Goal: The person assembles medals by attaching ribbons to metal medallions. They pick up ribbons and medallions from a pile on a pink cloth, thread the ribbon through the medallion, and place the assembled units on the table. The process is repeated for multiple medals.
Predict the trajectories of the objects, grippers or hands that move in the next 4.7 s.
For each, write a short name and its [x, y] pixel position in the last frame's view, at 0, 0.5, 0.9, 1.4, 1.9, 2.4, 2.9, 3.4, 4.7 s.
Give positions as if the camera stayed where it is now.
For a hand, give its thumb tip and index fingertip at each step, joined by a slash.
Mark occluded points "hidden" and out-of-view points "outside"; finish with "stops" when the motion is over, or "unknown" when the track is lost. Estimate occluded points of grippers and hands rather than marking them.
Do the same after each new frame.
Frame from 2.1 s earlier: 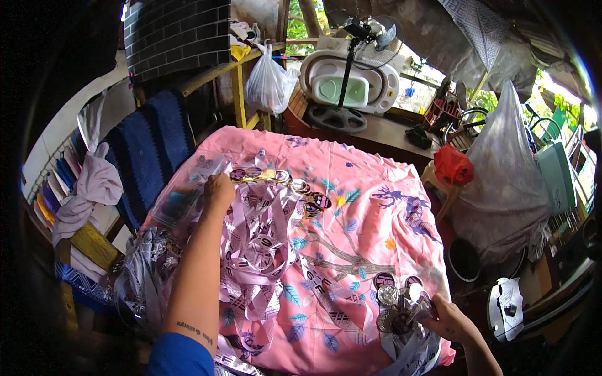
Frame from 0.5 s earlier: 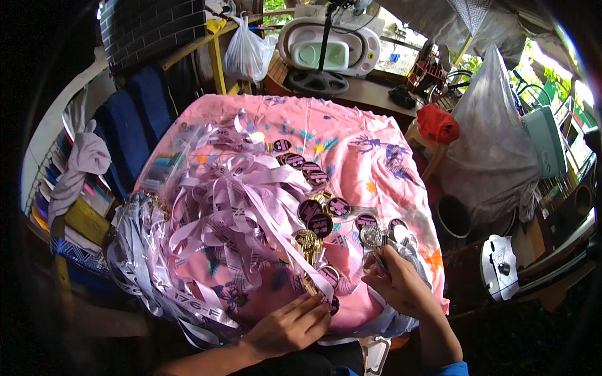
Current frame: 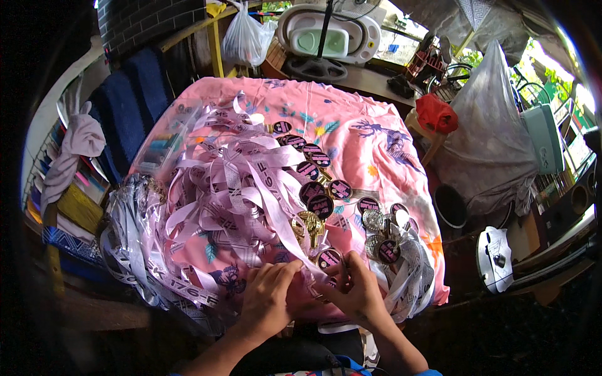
small thread snips: [344, 275] [349, 255] [354, 237] [359, 212] [363, 221] [337, 280] [355, 276] [306, 270] [320, 266]
gold medal with lilac ribbon: [325, 288] [318, 285] [318, 276] [321, 243] [320, 246] [314, 282] [327, 282] [316, 286] [322, 283]
left hand: [303, 288]/[298, 267] [257, 250]/[253, 246] [287, 271]/[287, 262] [325, 251]/[311, 226] [315, 250]/[306, 222] [286, 285]/[285, 260] [295, 287]/[285, 266] [291, 281]/[280, 260] [298, 282]/[285, 266]
right hand: [319, 285]/[342, 277] [303, 296]/[320, 277] [299, 288]/[312, 262] [332, 228]/[356, 220] [344, 229]/[361, 226] [321, 280]/[334, 273] [334, 288]/[351, 270] [318, 286]/[311, 263] [339, 280]/[328, 259]

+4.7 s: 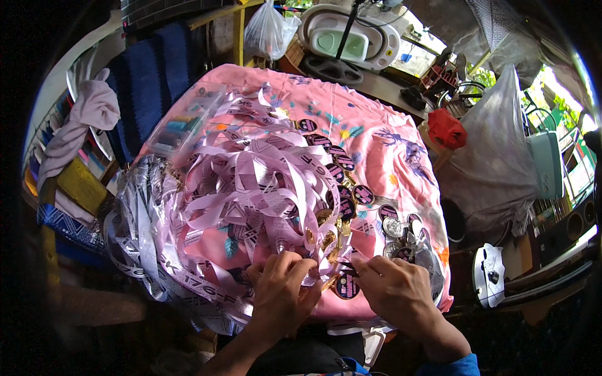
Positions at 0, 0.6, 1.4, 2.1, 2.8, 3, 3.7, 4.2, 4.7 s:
small thread snips: [346, 269] [351, 263] [357, 255] [346, 260] [347, 247] [346, 247] [361, 222] [340, 210] [341, 222]
left hand: [322, 283]/[309, 266] [327, 278]/[312, 275] [353, 270]/[332, 264] [343, 272]/[330, 268] [349, 257]/[331, 260] [348, 258]/[331, 262] [351, 246]/[335, 242] [335, 257]/[327, 254] [306, 242]/[302, 244]
right hand: [364, 283]/[355, 262] [348, 287]/[351, 278] [374, 266]/[366, 249] [366, 272]/[349, 260] [370, 259]/[357, 244] [367, 258]/[350, 245] [369, 235]/[367, 217] [336, 225]/[346, 205] [347, 233]/[346, 215]

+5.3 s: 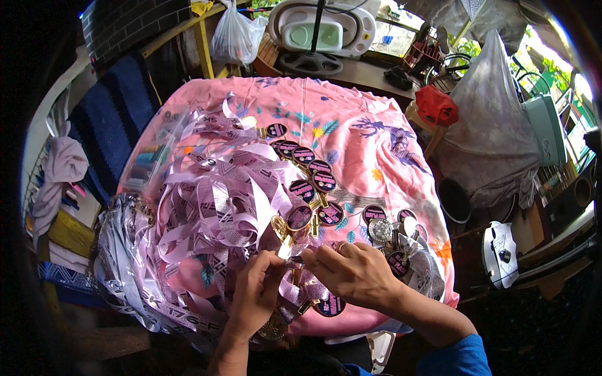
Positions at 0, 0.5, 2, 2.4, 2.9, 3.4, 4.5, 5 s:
small thread snips: [300, 259] [337, 251] hidden hidden [421, 236] [385, 271] [341, 295] [320, 286]
gold medal with lilac ribbon: [331, 303] [331, 303] hidden [452, 323] [414, 242] hidden [413, 247] [413, 247]
bunch of gold medals with lilac ribbons: hidden hidden [303, 276] [303, 276] [297, 265] [303, 256] [320, 316] [313, 319]
left hand: [283, 268]/[281, 266] [285, 273]/[281, 261] outside [457, 330]/[455, 309] [299, 291]/[292, 238] [292, 252]/[295, 246] [302, 328]/[302, 321] [309, 334]/[312, 323]
right hand: [323, 270]/[303, 253] [339, 273]/[340, 246] unknown

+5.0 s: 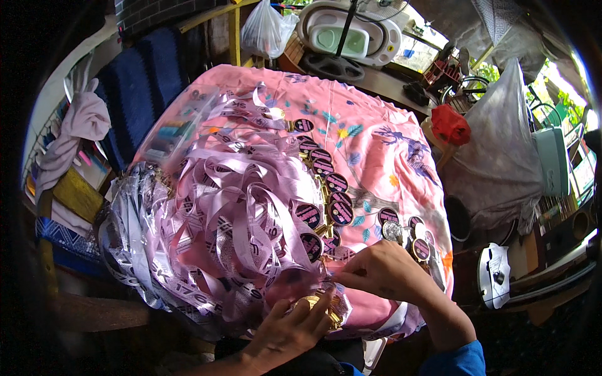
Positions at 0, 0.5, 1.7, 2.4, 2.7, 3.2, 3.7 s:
bunch of gold medals with lilac ribbons: [322, 310] [319, 308] [319, 308] [334, 329] outside [430, 305] [419, 256]
left hand: [314, 325]/[319, 314] [317, 324]/[323, 313] [316, 325]/[326, 310] [320, 335]/[317, 330] outside/[438, 375] unknown
right hand: [336, 279]/[350, 276] [333, 273]/[357, 274] [331, 274]/[359, 276] [335, 340]/[348, 329] [379, 348]/[378, 341] [500, 345]/[489, 337] [440, 346]/[432, 329]

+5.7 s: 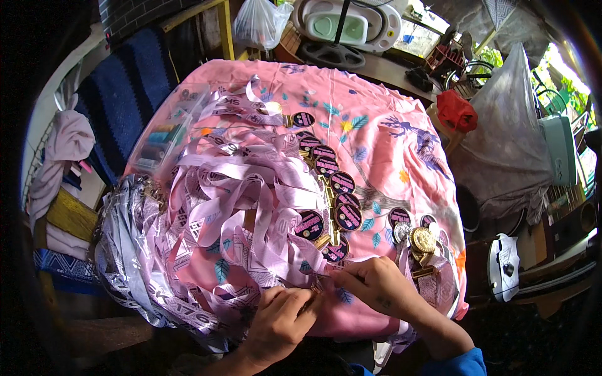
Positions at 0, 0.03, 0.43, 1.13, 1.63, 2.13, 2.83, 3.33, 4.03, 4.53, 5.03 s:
small thread snips: [333, 270] [333, 270] [354, 260] [328, 253] [339, 237] [328, 239] [322, 235] [320, 236] [325, 220] stops
bunch of gold medals with lilac ribbons: [309, 297] [308, 297] [317, 296] [320, 288] stops
left hand: [310, 315]/[325, 296] [311, 315]/[326, 296] [344, 315]/[325, 269] [349, 314]/[326, 267] [322, 248]/[322, 236] [312, 246]/[309, 239] [304, 244]/[303, 236] [305, 243]/[302, 235] [305, 256]/[316, 228] [303, 257]/[320, 230] [299, 257]/[319, 231]
right hand: [335, 276]/[341, 283] [335, 277]/[341, 283] [360, 261]/[366, 267] [331, 255]/[345, 260] [345, 235]/[363, 243] [339, 236]/[353, 246] [328, 233]/[335, 247] [326, 231]/[338, 249] [334, 215]/[357, 230] [329, 219]/[343, 228] [330, 219]/[343, 229]

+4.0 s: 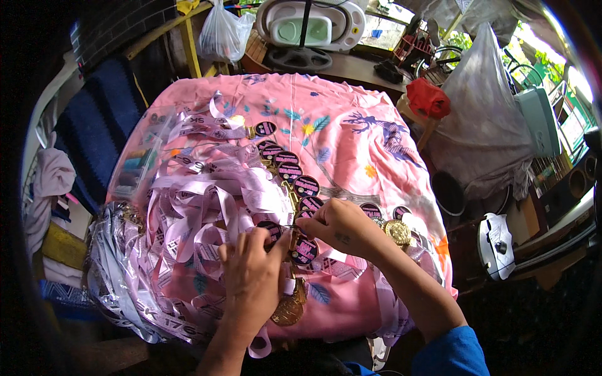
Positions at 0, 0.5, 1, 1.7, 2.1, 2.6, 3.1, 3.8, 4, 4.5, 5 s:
small thread snips: [293, 227] [290, 230] [293, 231] [307, 217] [297, 214] [293, 214] [297, 214] [300, 213] hidden hidden hidden
bunch of gold medals with lilac ribbons: [292, 293] [292, 294] [292, 295] [292, 296] [293, 295] [293, 296] [291, 298] [290, 297] [289, 298] [293, 286] [294, 281]
left hand: [278, 265]/[285, 236] [276, 266]/[289, 239] [273, 267]/[288, 239] [274, 272]/[288, 243] [316, 270]/[296, 228] [315, 271]/[294, 230] [309, 262]/[292, 229] [307, 263]/[296, 227] [304, 268]/[288, 233] [272, 309]/[275, 272] [275, 304]/[272, 268]
right hand: [300, 222]/[327, 234] [297, 226]/[314, 233] [298, 226]/[314, 234] [310, 216]/[332, 231] [302, 210]/[321, 217] [301, 209]/[318, 216] [303, 208]/[325, 218] [304, 209]/[319, 217] [306, 208]/[327, 209] [314, 256]/[317, 217] [308, 266]/[314, 233]

